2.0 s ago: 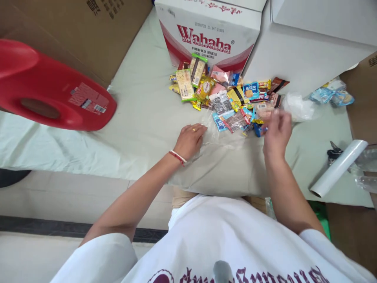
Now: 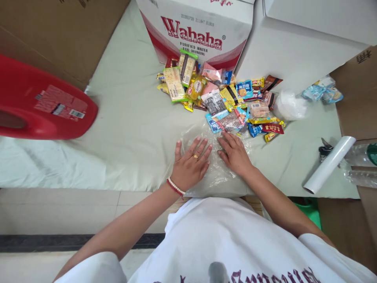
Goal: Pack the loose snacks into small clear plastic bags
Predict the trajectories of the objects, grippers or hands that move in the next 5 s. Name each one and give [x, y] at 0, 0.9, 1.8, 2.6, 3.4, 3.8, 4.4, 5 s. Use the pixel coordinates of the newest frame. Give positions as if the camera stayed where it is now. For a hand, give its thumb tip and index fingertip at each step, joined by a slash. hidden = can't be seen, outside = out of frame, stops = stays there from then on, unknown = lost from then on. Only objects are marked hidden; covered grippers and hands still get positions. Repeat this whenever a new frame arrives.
clear plastic bag: [215, 161] [220, 159] [218, 161] [216, 163] [212, 161] [212, 158] [210, 152] [210, 151]
blue biscuit packets: [216, 122] [216, 122] [216, 121] [238, 115] [214, 160] stops
red-edged brown snack packet: [232, 123] [249, 134] hidden [252, 134] stops
left hand: [205, 163]/[210, 146] [198, 175]/[198, 154] [198, 173]/[198, 154] [198, 174]/[197, 154] [192, 164]/[188, 145] [191, 199]/[196, 195] [184, 158]/[183, 162] [190, 148]/[176, 133]
right hand: [220, 152]/[217, 140] [251, 124]/[246, 121] [212, 118]/[218, 119] [230, 117]/[236, 118] [211, 164]/[204, 148] [242, 194]/[238, 186] [240, 153]/[238, 154] [206, 134]/[203, 134]

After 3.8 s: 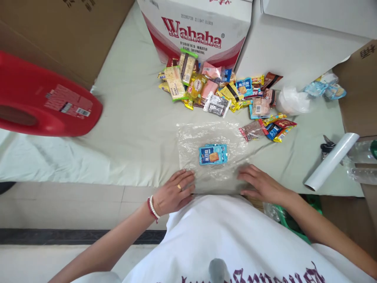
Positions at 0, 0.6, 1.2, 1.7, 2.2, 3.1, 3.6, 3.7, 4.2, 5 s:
clear plastic bag: [212, 153] [210, 147] [210, 147] [210, 152] [210, 154] [209, 152] [215, 152] [215, 153] [205, 150] [252, 144]
blue biscuit packets: [213, 155] [213, 155] [213, 155] [212, 151] [209, 154] [208, 151] [211, 151] [210, 152] [206, 150] [252, 144]
left hand: [191, 193]/[195, 189] [184, 153]/[183, 157] [190, 144]/[176, 129] [180, 150]/[180, 150] [188, 147]/[185, 149] [185, 153]/[185, 157] [210, 163]/[217, 158] [211, 163]/[217, 159] [190, 154]/[192, 149] [193, 155]/[194, 156]
right hand: [240, 188]/[237, 181] [239, 149]/[237, 150] [205, 130]/[203, 130] [211, 165]/[202, 161] [216, 156]/[208, 145] [211, 165]/[197, 161] [233, 151]/[234, 144] [236, 149]/[235, 147] [203, 160]/[202, 149] [255, 146]/[263, 137]

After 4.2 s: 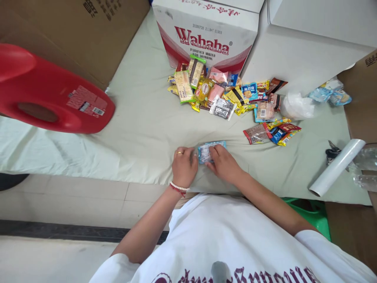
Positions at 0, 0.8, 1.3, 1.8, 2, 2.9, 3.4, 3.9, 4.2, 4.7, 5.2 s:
clear plastic bag: [210, 153] [257, 148] [326, 110] [324, 106] stops
blue biscuit packets: [211, 153] [257, 148] [326, 110] [324, 106] stops
clear plastic bag: hidden hidden hidden hidden [291, 107] [226, 150] [225, 158] [222, 161] [226, 150] [228, 157] [232, 166]
left hand: [196, 155]/[198, 150] [200, 156]/[201, 157] [177, 165]/[179, 162] [176, 166]/[178, 163] [177, 166]/[178, 163] [226, 154]/[221, 159] [210, 156]/[205, 163] [212, 161]/[208, 164] [186, 145]/[181, 147] [229, 160]/[222, 160] [226, 170]/[218, 171]
right hand: [208, 161]/[208, 151] [260, 149]/[268, 142] [333, 99]/[333, 99] [322, 94]/[321, 92] [295, 112]/[294, 109] [232, 154]/[235, 145] [243, 143]/[243, 149] [230, 161]/[231, 152] [240, 160]/[239, 158] [243, 163]/[243, 163] [236, 154]/[237, 150]

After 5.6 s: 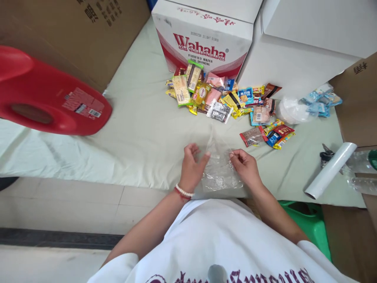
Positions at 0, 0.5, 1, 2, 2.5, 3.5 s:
clear plastic bag: [220, 166] [218, 164] [219, 151] [227, 160] [225, 160] [222, 150]
left hand: [209, 156]/[199, 147] [203, 145]/[200, 143] [209, 159]/[216, 159] [224, 146]/[217, 149] [227, 146]/[220, 148] [205, 155]/[209, 149]
right hand: [230, 155]/[230, 158] [239, 155]/[238, 159] [225, 142]/[226, 143] [233, 147]/[232, 145] [226, 148]/[226, 148] unknown

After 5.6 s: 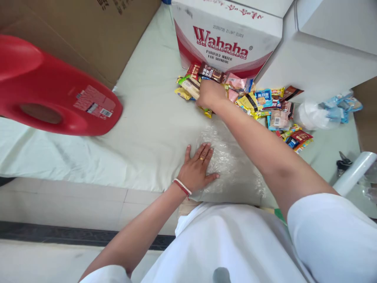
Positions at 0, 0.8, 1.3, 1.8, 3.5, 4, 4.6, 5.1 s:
clear plastic bag: [227, 165] [240, 178] [242, 182] [240, 171] [235, 169] [249, 165] [242, 162] [228, 162]
green-edged cracker packets: hidden [225, 158] [227, 162] [230, 163] [230, 160] [234, 158] [234, 158] [224, 159]
left hand: [219, 173]/[214, 148] [214, 181]/[206, 157] [205, 180]/[206, 161] [199, 188]/[202, 189] [192, 155]/[188, 148] [228, 163]/[230, 162] [228, 167]/[234, 157] [219, 155]/[215, 152]

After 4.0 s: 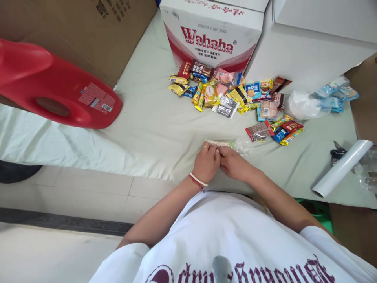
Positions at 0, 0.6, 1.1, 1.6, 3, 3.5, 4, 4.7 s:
clear plastic bag: [225, 147] [222, 147] [208, 146] [230, 158] hidden hidden [328, 96] [328, 96]
green-edged cracker packets: [219, 146] [220, 147] [210, 147] [229, 159] hidden hidden [328, 96] [328, 96]
clear plastic bag: hidden hidden hidden hidden [304, 103] [332, 89] [226, 150] [227, 151]
left hand: [215, 152]/[218, 151] [217, 156]/[223, 148] [208, 146]/[204, 144] [240, 180]/[243, 183] [187, 164]/[190, 160] [190, 164]/[194, 163] [225, 151]/[221, 157] [230, 165]/[223, 165]
right hand: [218, 164]/[214, 167] [238, 143]/[237, 145] [218, 148]/[215, 148] [239, 165]/[239, 162] [319, 89]/[318, 91] [335, 94]/[333, 93] [229, 157]/[228, 157] [229, 166]/[229, 157]

